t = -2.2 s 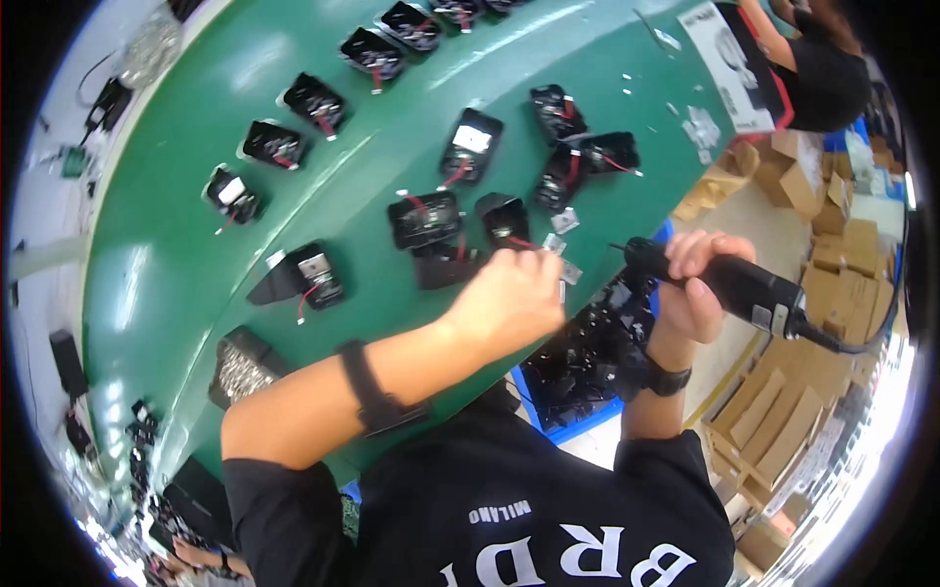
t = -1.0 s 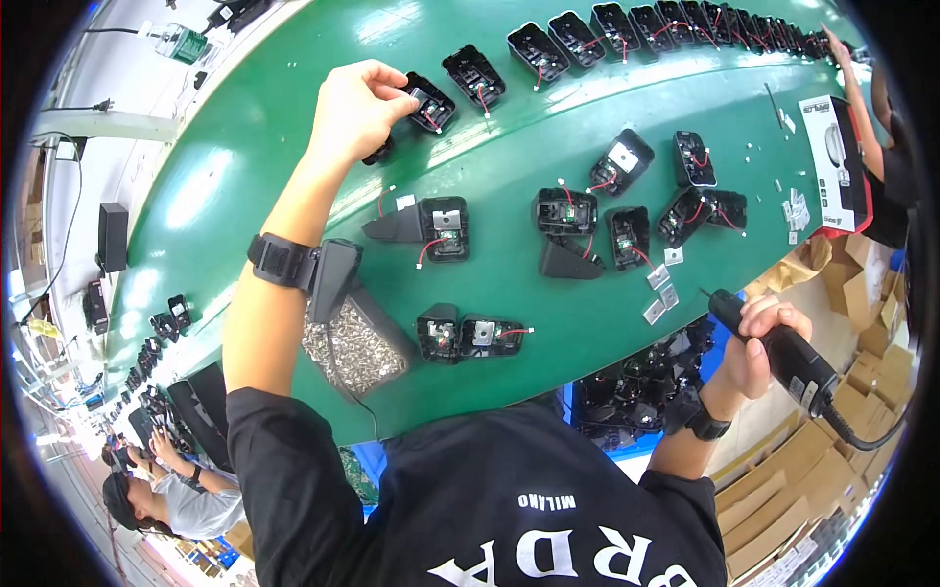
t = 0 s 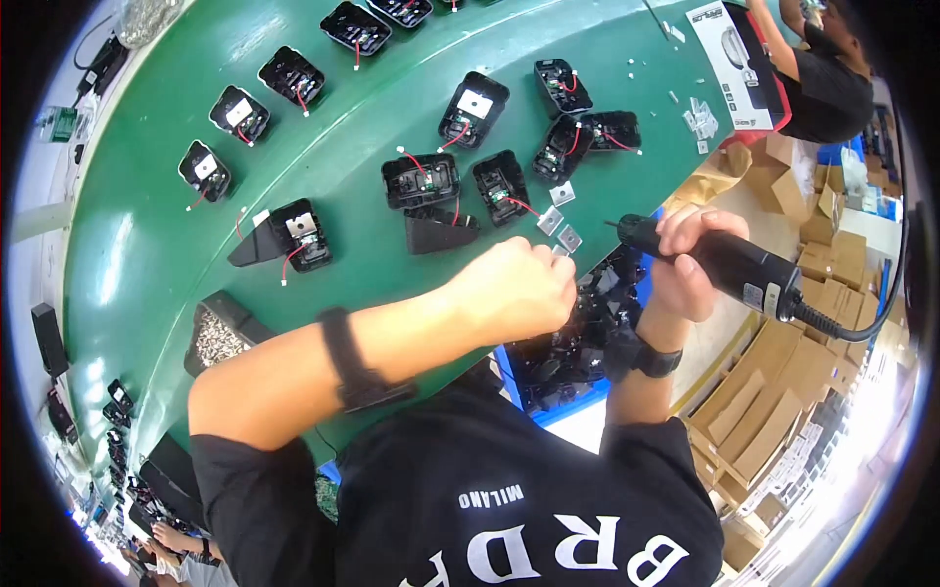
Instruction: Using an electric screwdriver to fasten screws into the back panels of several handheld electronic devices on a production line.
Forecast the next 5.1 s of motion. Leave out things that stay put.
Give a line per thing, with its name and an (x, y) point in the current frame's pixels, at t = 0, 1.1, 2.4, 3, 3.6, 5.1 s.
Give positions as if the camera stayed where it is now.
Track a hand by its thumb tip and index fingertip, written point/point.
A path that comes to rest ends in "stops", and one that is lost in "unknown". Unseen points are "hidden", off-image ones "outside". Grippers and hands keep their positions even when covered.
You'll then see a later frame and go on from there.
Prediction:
black electric screwdriver: (720, 261) (728, 250) (717, 256) (722, 250) (722, 255) (725, 242)
small square metal plate: (549, 220) (549, 220) (549, 220) (451, 119) (339, 29) (265, 84)
left hand: (539, 298)/(545, 280) (323, 61)/(326, 43) (513, 199)/(526, 191) (567, 248)/(558, 238) (341, 29)/(333, 8) (585, 249)/(583, 237)
right hand: (683, 270)/(712, 213) (703, 258)/(730, 206) (687, 263)/(713, 213) (696, 257)/(720, 209) (698, 261)/(721, 214) (702, 252)/(723, 199)

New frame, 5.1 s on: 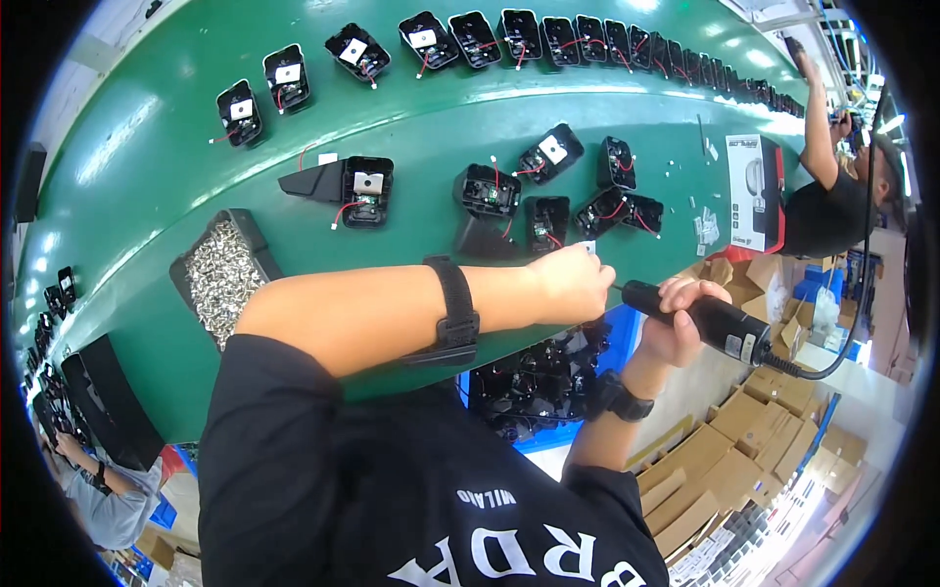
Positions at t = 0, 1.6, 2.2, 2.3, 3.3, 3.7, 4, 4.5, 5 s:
small square metal plate: (578, 288) (578, 288) (494, 134) (490, 136) (436, 37) (435, 45) (426, 46) (421, 48) (410, 45)
left hand: (575, 300)/(575, 289) (484, 132)/(491, 119) (478, 135)/(478, 123) (473, 134)/(473, 122) (425, 38)/(415, 32) (423, 45)/(414, 40) (420, 50)/(404, 42) (413, 40)/(407, 23) (407, 26)/outside

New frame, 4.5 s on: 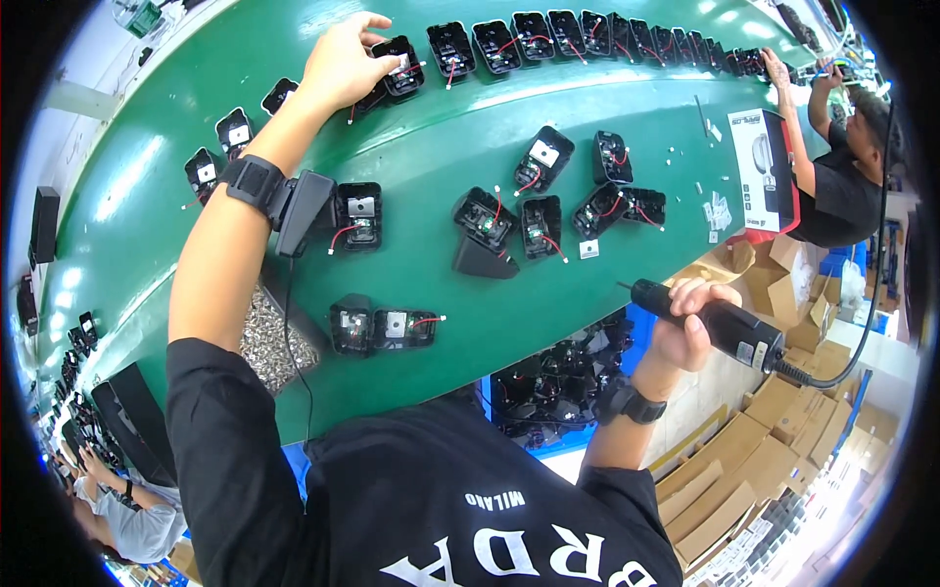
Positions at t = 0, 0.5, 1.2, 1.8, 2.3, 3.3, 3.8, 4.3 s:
black electric screwdriver: (712, 320) (712, 317) (714, 316) (714, 314) (713, 312) (712, 309) (727, 289) (702, 210)
small square metal plate: (399, 62) (386, 59) (360, 53) stops
small square metal plate: (589, 248) (589, 248) (548, 144) (504, 58) (425, 49) (417, 54) (413, 22) (413, 22)
left hand: (394, 53)/(386, 38) (379, 43)/(401, 8) (589, 285)/(584, 276) (491, 59)/(493, 36) (414, 49)/(412, 30) (407, 53)/(406, 33) (251, 310)/(248, 295) (311, 304)/(302, 298)
right hand: (693, 323)/(720, 285) (688, 323)/(714, 279) (696, 321)/(717, 278) (699, 324)/(722, 280) (687, 318)/(713, 273) (686, 311)/(713, 270) (702, 283)/(729, 248) (676, 196)/(691, 174)

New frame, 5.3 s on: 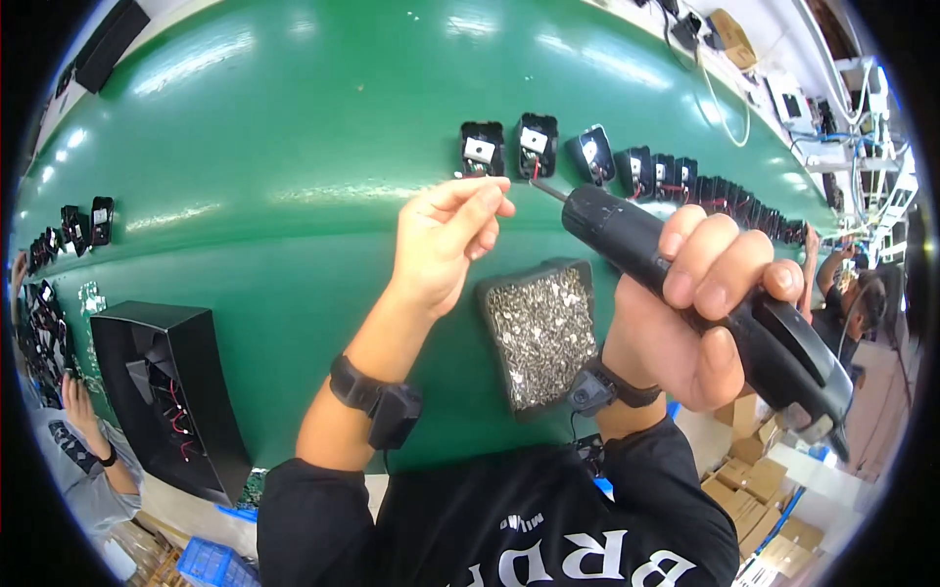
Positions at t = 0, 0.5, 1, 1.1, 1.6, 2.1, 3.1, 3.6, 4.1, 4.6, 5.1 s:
black electric screwdriver: (712, 293) (689, 242) (702, 237) (703, 235) (646, 126) (633, 120) (621, 108) (717, 163) (761, 229) (742, 301) (756, 292)
small silver screw: (517, 181) (494, 186) (505, 190) (505, 190) (465, 107) (466, 118) hidden hidden hidden hidden hidden
small silver screw: hidden hidden hidden hidden hidden hidden hidden hidden hidden (500, 273) (568, 257)
left hand: (489, 188)/(504, 185) (478, 174)/(501, 188) (486, 175)/(503, 208) (488, 177)/(504, 212) (466, 184)/(458, 99) (484, 189)/(476, 112) (471, 179)/(462, 106) (485, 344)/(508, 318) (483, 356)/(494, 345) (484, 262)/(496, 273) (502, 246)/(536, 271)
right hand: (717, 366)/(793, 277) (712, 321)/(773, 216) (734, 312)/(782, 212) (734, 313)/(783, 207) (619, 175)/(641, 60) (628, 155)/(644, 59) (555, 139)/(560, 40) (760, 193)/(781, 105) (782, 302)/(837, 191) (823, 379)/(849, 305) (834, 375)/(860, 290)

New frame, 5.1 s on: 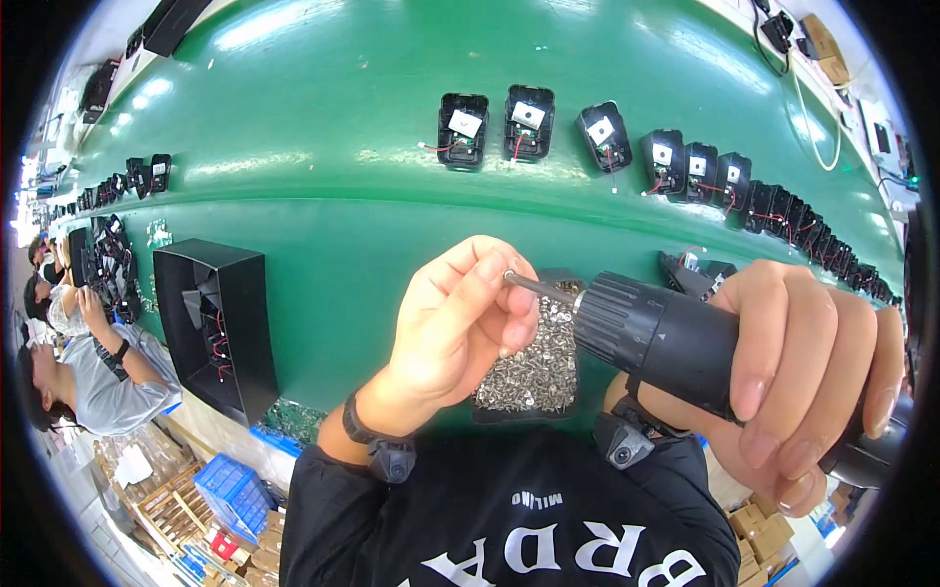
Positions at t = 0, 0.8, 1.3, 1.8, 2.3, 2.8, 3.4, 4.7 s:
black electric screwdriver: (727, 360) (774, 286) (712, 148) (691, 144) (660, 138) (783, 239) (803, 358) (764, 380)
small silver screw: (508, 276) (564, 174) (532, 112) hidden hidden hidden hidden hidden
left hand: (482, 250)/(516, 277) (527, 182)/(504, 169) (538, 167)/(547, 91) (535, 166)/(543, 84) (536, 161)/(545, 81) (517, 168)/(519, 96) (513, 311)/(512, 308) (546, 263)/(562, 298)
right hand: (779, 495)/(857, 404) (828, 431)/(895, 331) (666, 167)/(712, 72) (644, 142)/(691, 60) (583, 145)/(613, 83) (779, 278)/(849, 156) (791, 443)/(870, 354) (772, 481)/(844, 410)

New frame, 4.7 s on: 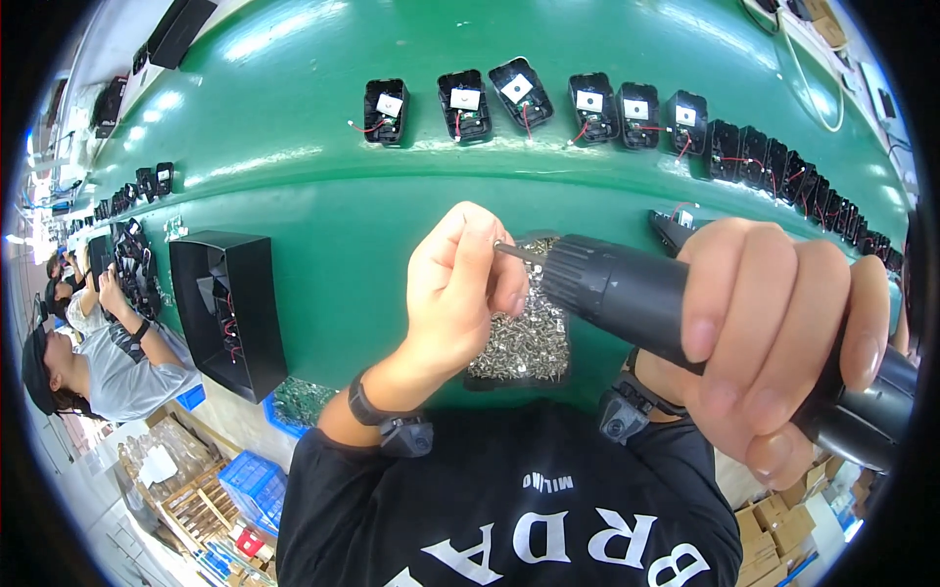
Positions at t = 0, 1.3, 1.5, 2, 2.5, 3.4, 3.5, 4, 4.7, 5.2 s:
black electric screwdriver: (720, 323) (626, 65) (625, 62) (598, 63) (699, 109) (730, 354) (732, 355) (736, 341) (675, 91) (663, 84)
left hand: (483, 211)/(509, 249) (517, 132)/(505, 62) (513, 132)/(501, 61) (506, 130)/(494, 68) (475, 122)/(463, 60) (499, 270)/(514, 259) (498, 270)/(515, 260) (501, 252)/(531, 256) (540, 140)/(530, 66) (538, 137)/(528, 76)
right hand: (737, 461)/(841, 369) (593, 75)/outside (586, 71)/outside (526, 82)/(538, 24) (684, 114)/outside (749, 478)/(848, 385) (751, 476)/(848, 381) (763, 465)/(853, 374) (629, 92)/(648, 2) (618, 90)/(633, 8)

